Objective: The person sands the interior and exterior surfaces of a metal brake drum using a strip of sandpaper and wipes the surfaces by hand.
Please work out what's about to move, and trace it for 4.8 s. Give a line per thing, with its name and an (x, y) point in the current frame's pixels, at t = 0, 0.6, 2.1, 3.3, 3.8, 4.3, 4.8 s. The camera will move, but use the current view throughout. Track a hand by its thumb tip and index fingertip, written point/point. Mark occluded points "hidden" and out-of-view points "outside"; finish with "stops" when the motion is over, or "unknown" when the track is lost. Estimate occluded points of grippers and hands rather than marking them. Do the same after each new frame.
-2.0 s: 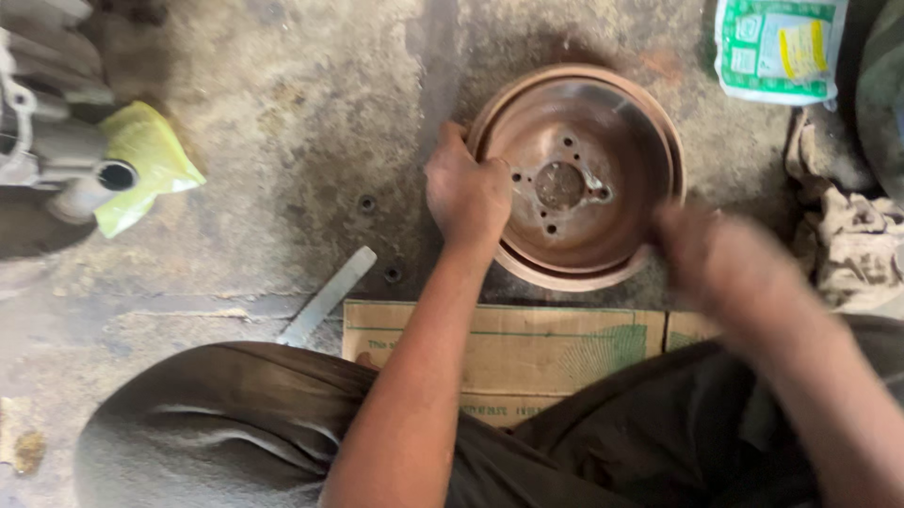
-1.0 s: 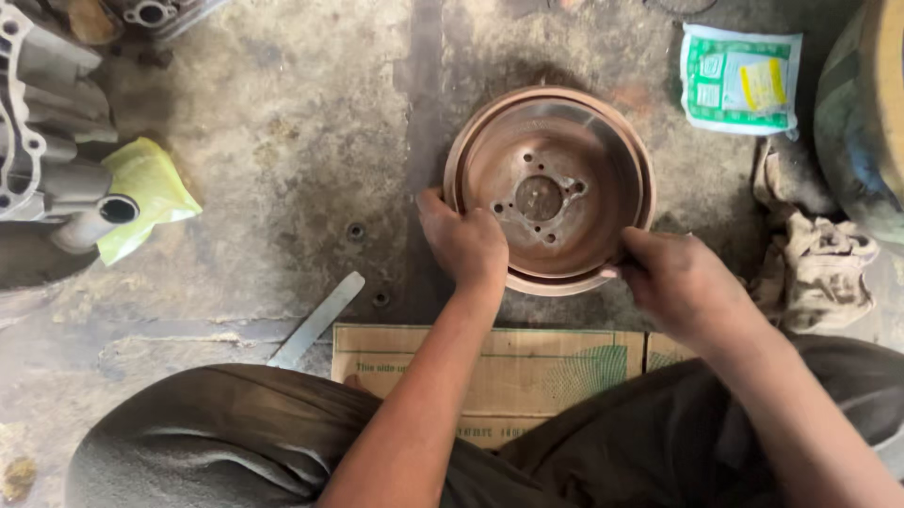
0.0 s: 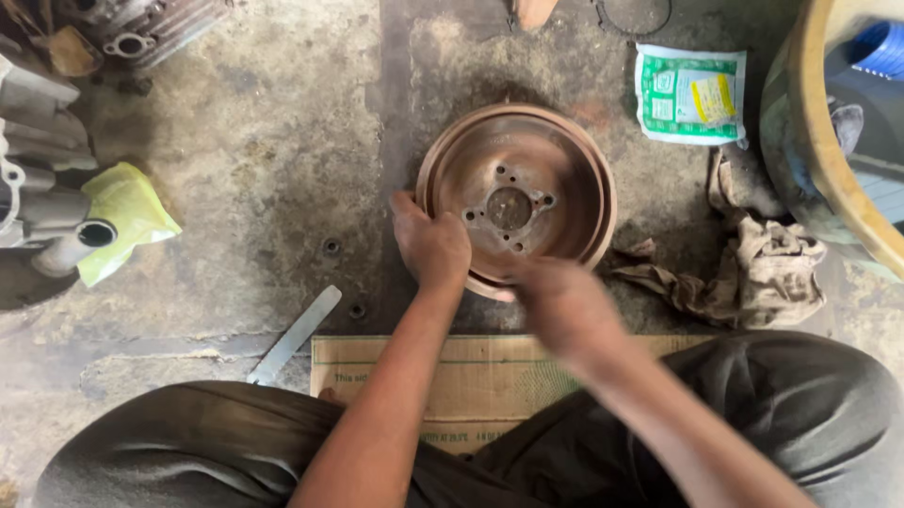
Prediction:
rusty metal brake drum: (516, 202) (502, 186) (522, 164) (537, 165) (502, 152) (498, 178) (602, 104)
left hand: (439, 215)/(422, 197) (422, 193)/(412, 178) (382, 145)/(377, 181) (426, 136)/(425, 168) (374, 118)/(357, 163) (431, 117)/(419, 116) (514, 107)/(521, 42)
right hand: (529, 292)/(510, 277) (607, 228)/(590, 228) (705, 137)/(609, 122) (659, 142)/(588, 117) (600, 152)/(611, 116) (645, 139)/(563, 129) (851, 71)/(713, 73)

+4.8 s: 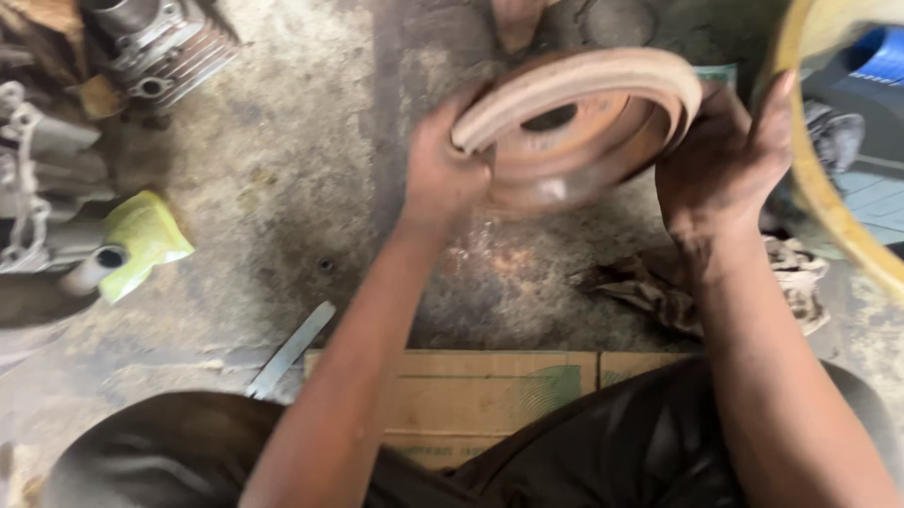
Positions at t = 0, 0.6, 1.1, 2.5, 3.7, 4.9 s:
rusty metal brake drum: (572, 130) (586, 107) (575, 138) (552, 162) (555, 153) (480, 193)
left hand: (495, 135)/(496, 78) (507, 137)/(537, 55) (495, 166)/(480, 98) (473, 192)/(454, 132) (458, 199)/(443, 172) (411, 174)/(391, 168)
right hand: (803, 89)/(677, 97) (728, 84)/(708, 110) (667, 94)/(645, 98) (648, 149)/(626, 126) (679, 118)/(635, 102) (550, 178)/(558, 139)

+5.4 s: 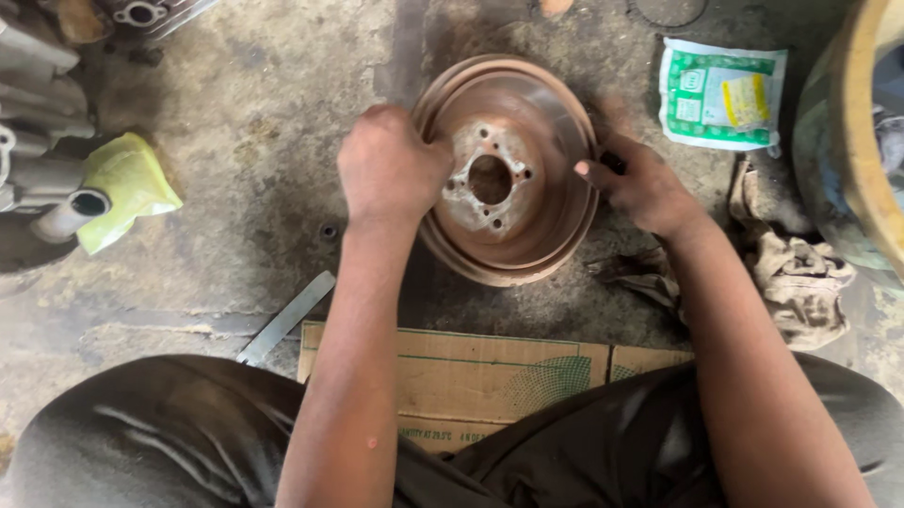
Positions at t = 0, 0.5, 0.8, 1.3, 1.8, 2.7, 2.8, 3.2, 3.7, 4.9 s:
rusty metal brake drum: (503, 169) (498, 184) (492, 181) (514, 204) (536, 194) (631, 225) (638, 234) (544, 195) (542, 154) (555, 165)
small piece of sandpaper: (610, 162) (627, 159) (638, 157) (657, 153) (645, 161) (705, 152) (714, 151) (752, 145) (561, 182) (535, 225)
left hand: (438, 140)/(406, 141) (428, 165)/(393, 159) (424, 148)/(395, 155) (442, 143)/(413, 191) (470, 152)/(436, 151) (637, 352)/(605, 209) (643, 371)/(628, 213) (515, 220)/(513, 100) (513, 163)/(510, 62) (536, 198)/(534, 79)
right hand: (574, 166)/(589, 128) (694, 292)/(702, 269) (686, 275)/(693, 247) (658, 162)/(658, 149) (653, 148)/(635, 136) (686, 194)/(655, 166) (706, 181)/(675, 159) (754, 149)/(756, 119) (557, 174)/(562, 166) (531, 215)/(523, 230)

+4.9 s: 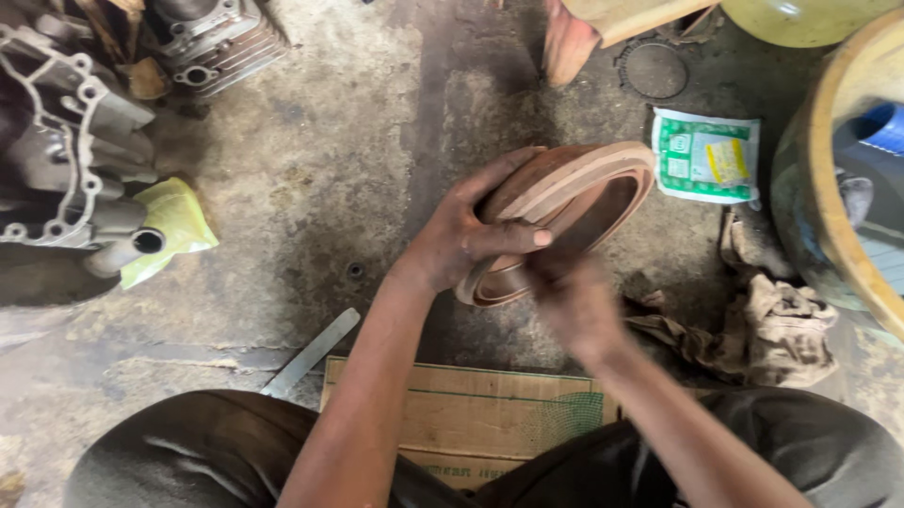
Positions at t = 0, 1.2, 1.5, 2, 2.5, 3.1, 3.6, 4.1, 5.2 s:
small piece of sandpaper: (537, 268) hidden hidden (506, 274) (575, 229) (515, 272) (575, 221) (501, 282) (505, 279)
left hand: (544, 247)/(536, 150) (547, 234)/(532, 143) (551, 237)/(536, 142) (554, 233)/(535, 142) (535, 230)/(523, 148) (548, 223)/(533, 143) (550, 245)/(535, 153) (554, 244)/(542, 151) (546, 231)/(530, 145)
right hand: (534, 259)/(526, 273) (554, 238)/(544, 230) (510, 274)/(505, 272) (519, 259)/(511, 240) (566, 242)/(561, 228) (522, 248)/(517, 242) (552, 255)/(546, 245) (530, 253)/(516, 242) (521, 271)/(512, 271)

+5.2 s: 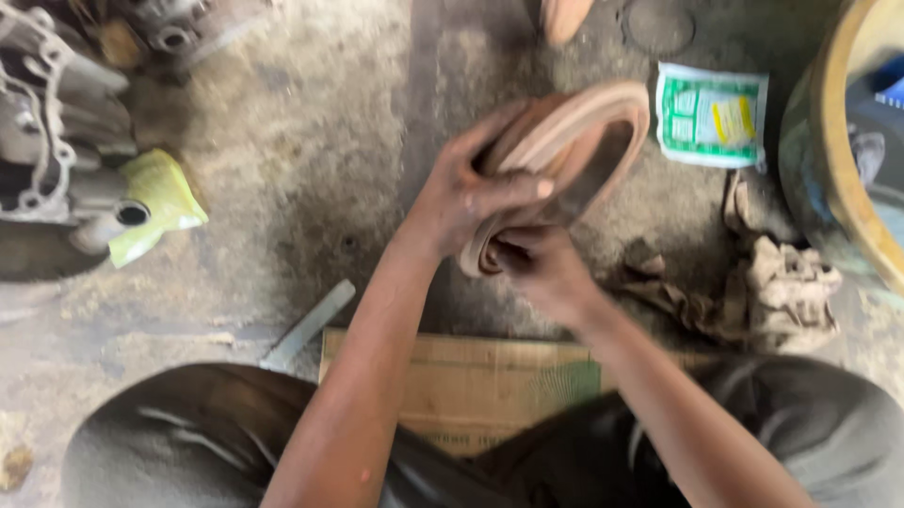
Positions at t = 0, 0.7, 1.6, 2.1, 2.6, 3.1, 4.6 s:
rusty metal brake drum: (555, 172) (547, 182) (564, 191) (539, 195) (518, 195) (526, 197) (541, 202)
small piece of sandpaper: (501, 253) hidden hidden (649, 117) (543, 193) (560, 194) (585, 188)
left hand: (541, 198)/(524, 107) (542, 207)/(529, 115) (530, 240)/(546, 102) (527, 222)/(525, 101) (530, 191)/(518, 109) (546, 198)/(529, 109) (575, 205)/(548, 116)
right hand: (518, 244)/(509, 244) (557, 216)/(537, 204) (639, 169)/(614, 143) (709, 108)/(634, 123) (562, 214)/(553, 200) (527, 197)/(522, 200) (565, 204)/(569, 207)

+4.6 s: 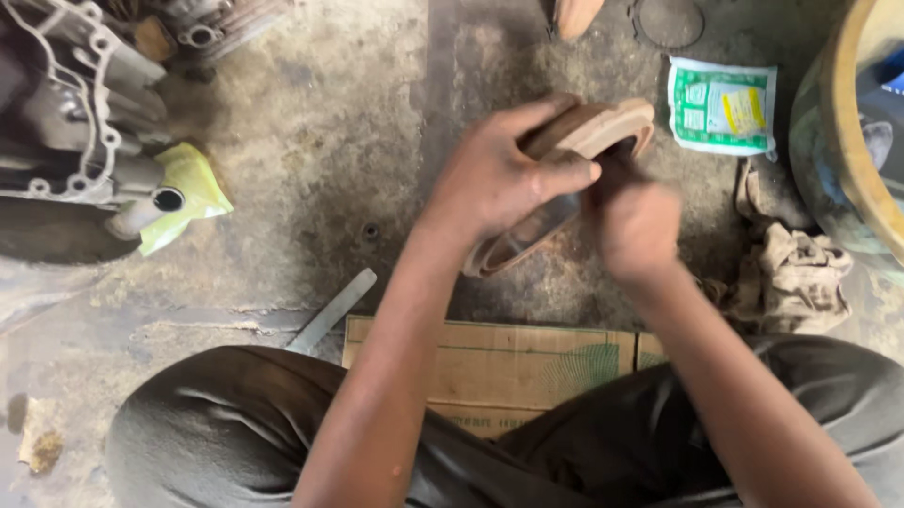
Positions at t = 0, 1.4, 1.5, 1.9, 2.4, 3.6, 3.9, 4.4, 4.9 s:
rusty metal brake drum: (559, 183) (548, 162) (545, 169) (534, 171) (547, 177) (544, 179) (545, 168) (555, 181) (541, 183)
small piece of sandpaper: (599, 174) (511, 244) (504, 249) (599, 176) hidden (528, 237) (510, 240) (545, 215) (580, 191)
left hand: (595, 185)/(566, 99) (574, 167)/(549, 86) (579, 162)/(561, 83) (551, 158)/(532, 83) (575, 179)/(550, 95) (573, 177)/(545, 97) (568, 172)/(540, 92) (588, 188)/(560, 104) (574, 178)/(538, 98)
right hand: (579, 189)/(582, 193) (534, 197)/(534, 188) (502, 233)/(492, 221) (591, 182)/(585, 170) (549, 184)/(563, 175) (530, 230)/(523, 232) (507, 238)/(492, 206) (508, 230)/(509, 216) (546, 208)/(533, 201)

